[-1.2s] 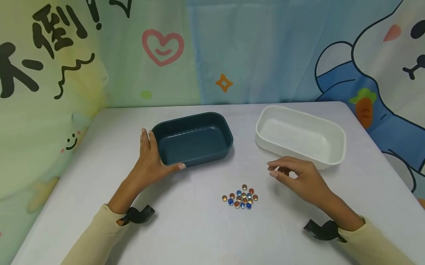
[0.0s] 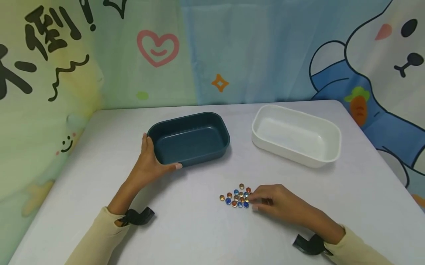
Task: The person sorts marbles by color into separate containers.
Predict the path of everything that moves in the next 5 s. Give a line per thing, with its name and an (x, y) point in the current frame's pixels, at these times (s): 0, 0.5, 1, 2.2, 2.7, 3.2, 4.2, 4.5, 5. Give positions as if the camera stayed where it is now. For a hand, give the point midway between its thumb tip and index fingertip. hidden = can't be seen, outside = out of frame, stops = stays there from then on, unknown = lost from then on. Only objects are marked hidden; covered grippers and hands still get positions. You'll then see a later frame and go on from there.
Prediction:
blue glass marble: (246, 205) (246, 205) (245, 206) (248, 192) (246, 160) (240, 141) (218, 128) (215, 124) (214, 118)
right hand: (254, 202) (253, 202) (246, 205) (253, 190) (251, 160) (246, 141) (224, 127) (220, 124) (220, 119)

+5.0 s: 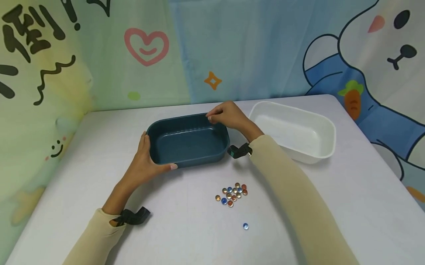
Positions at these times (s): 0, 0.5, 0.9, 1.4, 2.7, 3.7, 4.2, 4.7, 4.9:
blue glass marble: (208, 117) (206, 113) (210, 130) stops
right hand: (213, 117) (212, 114) (212, 115) (214, 115) (228, 156) (242, 207) (245, 217) (245, 222) (245, 223)

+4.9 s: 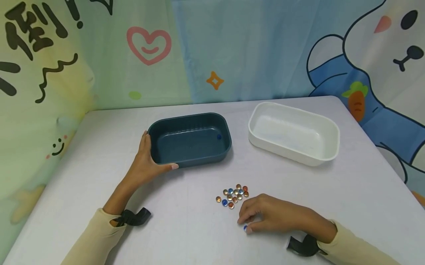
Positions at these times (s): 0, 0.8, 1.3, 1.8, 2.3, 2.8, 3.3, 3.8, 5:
blue glass marble: (246, 228) (246, 228) (245, 218) (243, 209) (242, 200) (240, 174) (232, 152) (231, 142) (218, 128)
right hand: (246, 225) (247, 227) (247, 225) (246, 220) (248, 200) (245, 174) (238, 152) (236, 142) (223, 128)

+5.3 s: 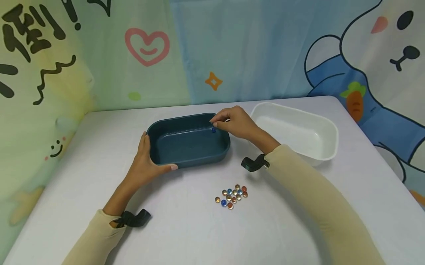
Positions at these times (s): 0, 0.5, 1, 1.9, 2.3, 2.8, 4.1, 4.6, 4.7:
blue glass marble: (212, 123) (208, 119) (209, 113) (176, 143) stops
right hand: (217, 124) (214, 119) (215, 114) (214, 113) (213, 114) (208, 123) (230, 162) (229, 180) (230, 181)

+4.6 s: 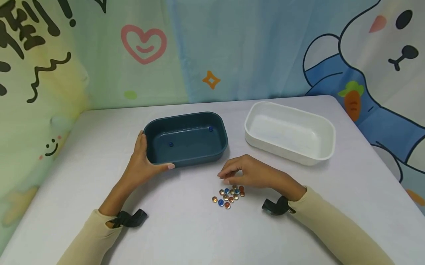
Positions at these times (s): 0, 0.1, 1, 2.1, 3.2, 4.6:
blue glass marble: (226, 191) (226, 191) (227, 190) (224, 185) (223, 147) (209, 119)
right hand: (227, 180) (227, 181) (229, 189) (228, 184) (229, 148) (215, 121)

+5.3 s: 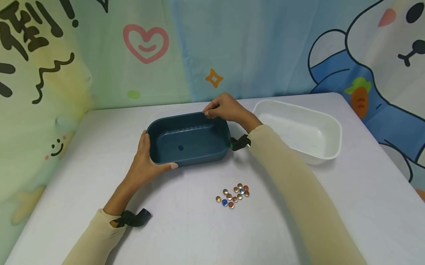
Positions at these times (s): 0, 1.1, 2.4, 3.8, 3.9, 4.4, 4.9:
blue glass marble: (205, 114) (178, 153) stops
right hand: (211, 113) (210, 114) (203, 139) (216, 187) (218, 189) (225, 198) (226, 201)

